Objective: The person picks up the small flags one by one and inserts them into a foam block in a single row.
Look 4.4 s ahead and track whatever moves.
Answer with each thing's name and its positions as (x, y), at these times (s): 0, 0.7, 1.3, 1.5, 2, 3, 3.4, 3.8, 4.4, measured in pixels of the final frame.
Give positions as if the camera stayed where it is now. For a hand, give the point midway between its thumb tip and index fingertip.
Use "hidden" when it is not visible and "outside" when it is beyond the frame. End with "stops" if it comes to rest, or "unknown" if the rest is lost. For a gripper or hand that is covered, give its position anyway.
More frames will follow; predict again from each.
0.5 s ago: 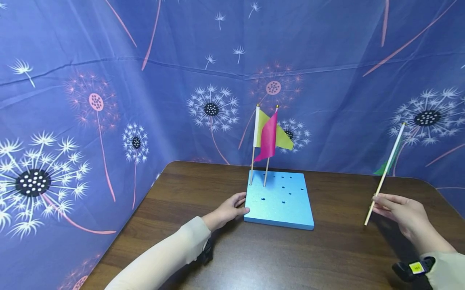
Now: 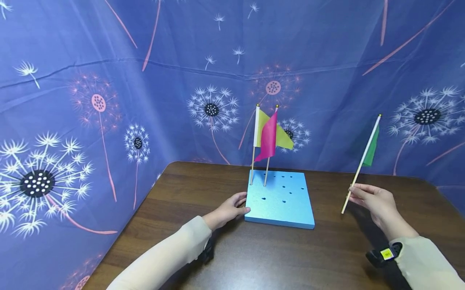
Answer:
green triangular flag on wooden stick: (365, 158) (346, 150) (336, 145) (331, 143) (320, 140) (300, 136) (296, 138) (293, 139) hidden
right hand: (357, 189) (339, 180) (327, 176) (322, 174) (311, 170) (295, 164) (293, 167) (291, 170) unknown

